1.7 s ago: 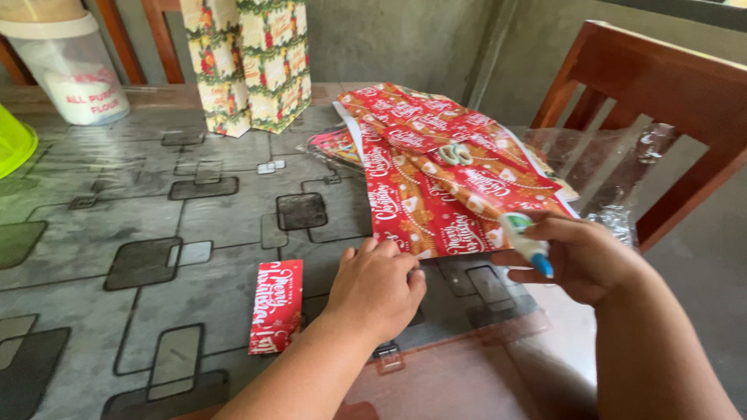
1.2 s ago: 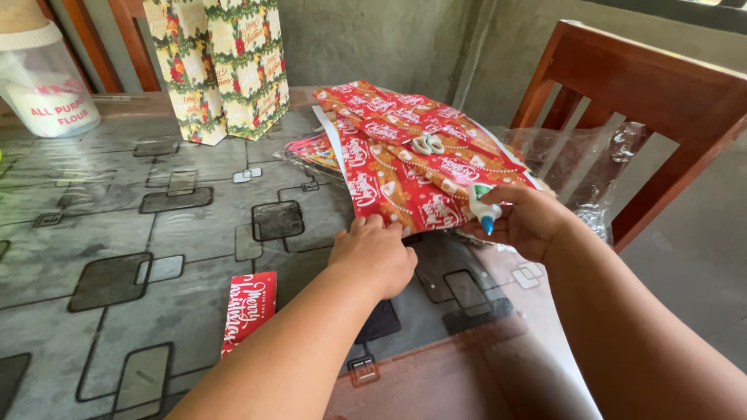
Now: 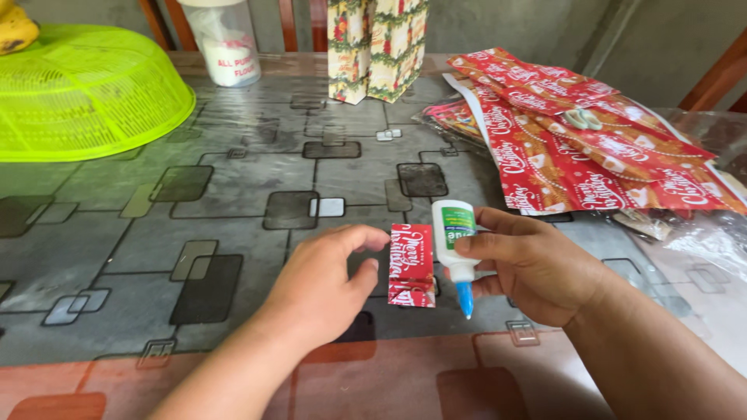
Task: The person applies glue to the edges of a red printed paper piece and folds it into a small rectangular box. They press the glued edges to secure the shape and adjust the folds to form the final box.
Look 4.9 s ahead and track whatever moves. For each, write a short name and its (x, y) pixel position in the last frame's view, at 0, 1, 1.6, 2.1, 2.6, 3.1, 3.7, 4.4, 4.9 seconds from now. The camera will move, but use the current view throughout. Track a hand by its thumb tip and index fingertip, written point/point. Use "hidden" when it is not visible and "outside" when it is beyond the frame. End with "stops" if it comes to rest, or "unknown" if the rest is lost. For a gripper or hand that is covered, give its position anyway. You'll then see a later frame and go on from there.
white glue bottle with blue tip: (456, 245) (464, 244) (458, 261) (460, 264) (456, 272) (453, 259) (447, 260) stops
small folded red Christmas paper piece: (411, 265) (409, 268) (417, 274) (416, 277) stops
left hand: (373, 262)/(383, 239) (399, 312)/(396, 305) (400, 322)/(400, 320) (405, 325)/(399, 314) (406, 324)/(403, 316) (398, 321)/(404, 314) (395, 316)/(400, 313) stops
right hand: (466, 242)/(445, 224) (473, 243)/(460, 240) (460, 251)/(446, 259) (464, 256)/(448, 262) (460, 264)/(444, 257) (453, 269)/(453, 239) (444, 269)/(446, 239) stops

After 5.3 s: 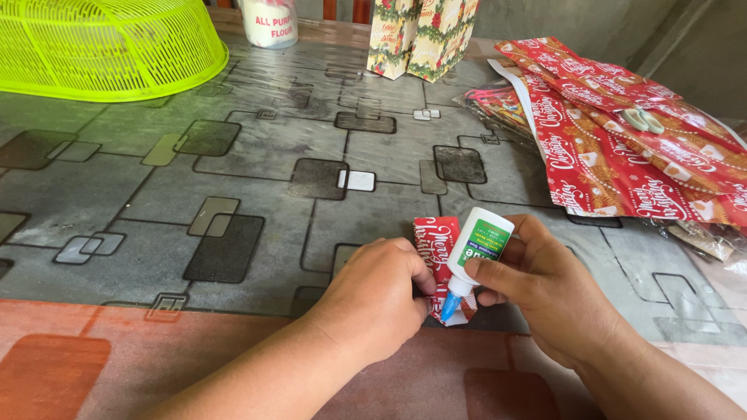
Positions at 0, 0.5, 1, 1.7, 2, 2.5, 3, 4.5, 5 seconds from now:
white glue bottle with blue tip: (475, 254) (509, 245) (500, 248) (500, 246) (499, 247) (498, 245) (477, 263) (551, 224) (705, 233)
left hand: (422, 305)/(426, 296) (423, 307)/(425, 296) (422, 307)/(426, 296) (423, 306)/(425, 297) (422, 306)/(426, 297) (423, 304)/(429, 295) (422, 305)/(427, 295) (420, 299)/(427, 293) (420, 286)/(426, 268)
right hand: (473, 263)/(474, 236) (509, 250)/(509, 228) (496, 257)/(496, 231) (495, 259)/(500, 233) (493, 262)/(499, 236) (488, 265)/(499, 231) (463, 279)/(474, 241) (546, 244)/(563, 181) (691, 241)/(711, 230)

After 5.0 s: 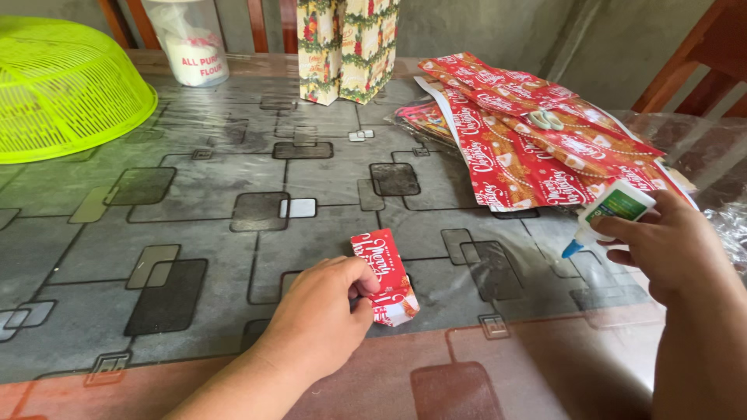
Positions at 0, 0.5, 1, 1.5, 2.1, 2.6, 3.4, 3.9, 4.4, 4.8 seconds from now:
white glue bottle with blue tip: (612, 213) (603, 219) (562, 215) (468, 232) (466, 232) (452, 243) (447, 245) (444, 247) (450, 244) (591, 201)
left hand: (366, 303)/(369, 286) (360, 299)/(370, 284) (375, 302)/(377, 288) (380, 306)/(375, 288) (374, 287)/(374, 266) (375, 279)/(369, 263) (375, 278)/(369, 263) (371, 279)/(367, 263) (372, 280)/(368, 262) (377, 274)/(370, 257)
right hand: (601, 222)/(616, 210) (593, 223)/(602, 214) (577, 208)/(567, 215) (480, 231)/(474, 210) (467, 237)/(474, 208) (439, 260)/(467, 217) (433, 263)/(461, 219) (431, 267)/(460, 222) (436, 264)/(465, 221) (571, 214)/(605, 173)

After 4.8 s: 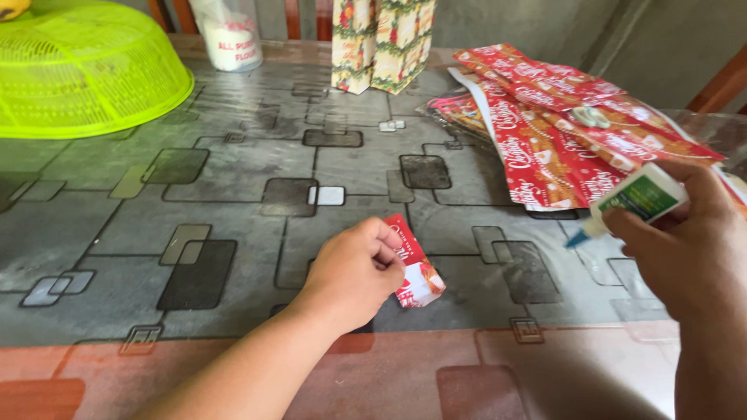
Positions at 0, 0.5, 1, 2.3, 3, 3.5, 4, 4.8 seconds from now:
white glue bottle with blue tip: (634, 202) (653, 219) (656, 228) (489, 250) (460, 268) (453, 273) (454, 269) (542, 219)
left hand: (402, 265)/(396, 248) (408, 278)/(407, 247) (407, 275)/(403, 242) (401, 272)/(393, 230) (395, 267)/(387, 233) (396, 268)/(387, 234) (395, 267)/(387, 235) (391, 267)/(391, 242)
right hand: (610, 214)/(651, 172) (633, 232)/(682, 197) (641, 232)/(682, 206) (486, 269)/(512, 221) (458, 285)/(483, 241) (450, 289)/(477, 248) (451, 285)/(478, 247) (545, 226)/(529, 200)

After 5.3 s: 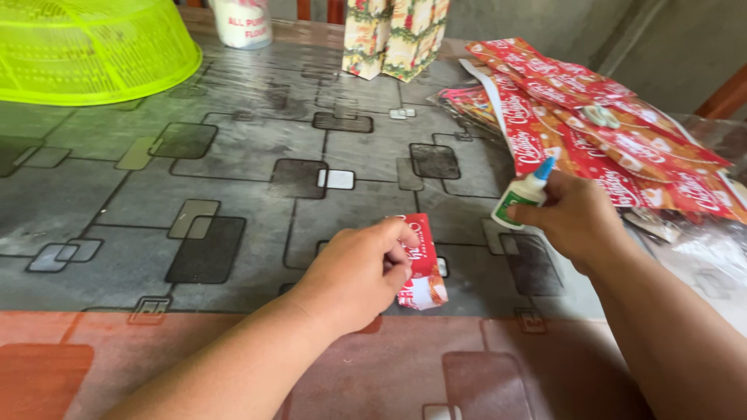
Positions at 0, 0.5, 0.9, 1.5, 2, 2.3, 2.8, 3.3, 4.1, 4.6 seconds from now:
left hand: (405, 268)/(409, 246) (381, 269)/(412, 258) (388, 287)/(412, 278) (388, 295)/(402, 296) (395, 310)/(387, 304) (411, 309)/(407, 274) (416, 310)/(412, 283) (414, 293)/(404, 283) (417, 287)/(405, 275) (418, 295)/(403, 273)
right hand: (506, 212)/(516, 195) (536, 239)/(521, 214) (477, 290)/(438, 273) (482, 294)/(436, 275) (474, 306)/(439, 284) (454, 308)/(443, 279) (450, 299)/(440, 273) (447, 295)/(439, 271) (431, 285)/(443, 268) (438, 292)/(446, 267)

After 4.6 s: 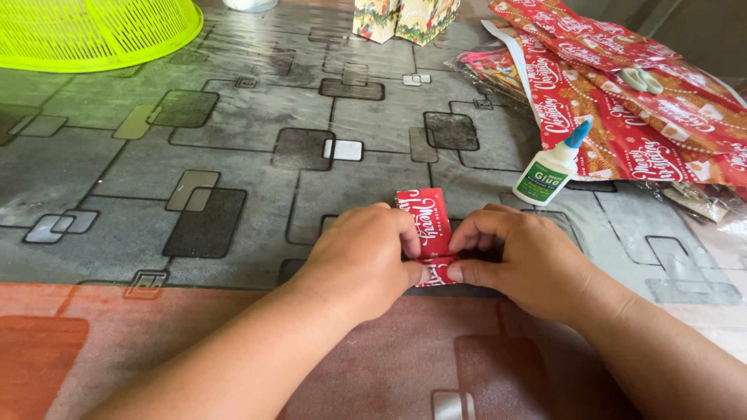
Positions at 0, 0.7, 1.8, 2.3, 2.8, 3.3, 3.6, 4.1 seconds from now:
small folded red Christmas paper piece: (426, 236) (424, 232) (465, 178) (461, 173) (473, 175) (462, 184) (452, 177) (465, 170)
left hand: (427, 277)/(411, 254) (425, 282)/(417, 255) (435, 238)/(419, 155) (442, 229)/(406, 155) (456, 226)/(453, 226) (449, 237)/(444, 249) (450, 223)/(446, 237) (448, 222)/(443, 228)
right hand: (448, 274)/(457, 247) (455, 272)/(446, 246) (461, 238)/(459, 223) (469, 238)/(473, 199) (469, 232)/(476, 174) (457, 239)/(459, 193) (493, 206)/(459, 178) (469, 225)/(469, 178)

